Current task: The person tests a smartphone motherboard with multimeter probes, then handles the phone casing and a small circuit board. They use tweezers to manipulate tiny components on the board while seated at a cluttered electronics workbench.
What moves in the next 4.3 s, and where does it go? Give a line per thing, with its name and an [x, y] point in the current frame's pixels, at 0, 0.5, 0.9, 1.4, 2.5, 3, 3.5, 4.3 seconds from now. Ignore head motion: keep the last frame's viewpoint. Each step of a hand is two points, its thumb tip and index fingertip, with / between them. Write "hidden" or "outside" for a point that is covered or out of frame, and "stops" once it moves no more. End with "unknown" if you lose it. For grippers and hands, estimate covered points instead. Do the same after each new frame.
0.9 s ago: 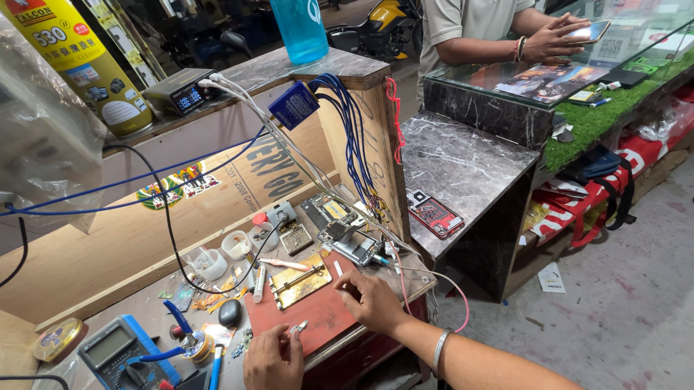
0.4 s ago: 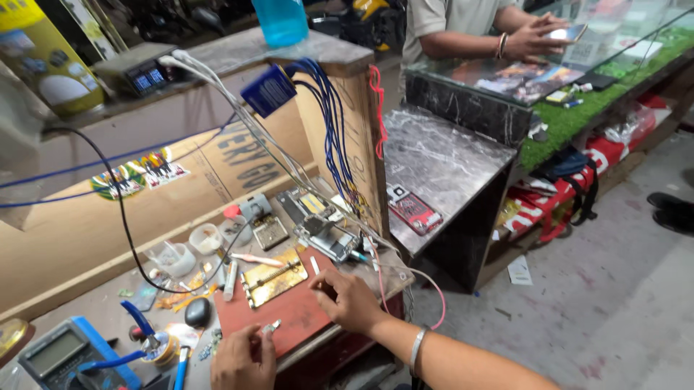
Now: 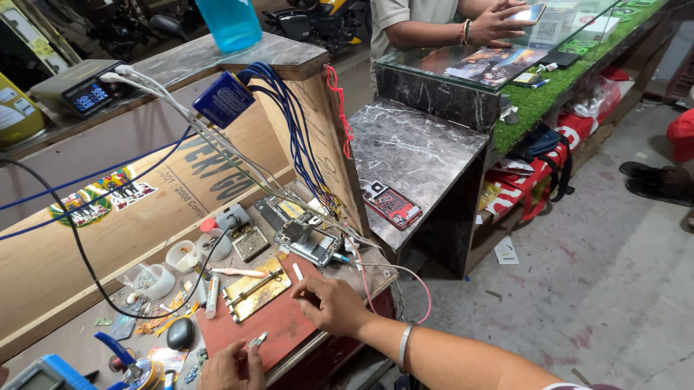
right hand: [302, 303]/[298, 294] [301, 303]/[298, 295] [302, 303]/[299, 295] [302, 304]/[299, 296] [302, 304]/[299, 296] [302, 304]/[298, 296] [302, 303]/[298, 295] [307, 285]/[307, 273]

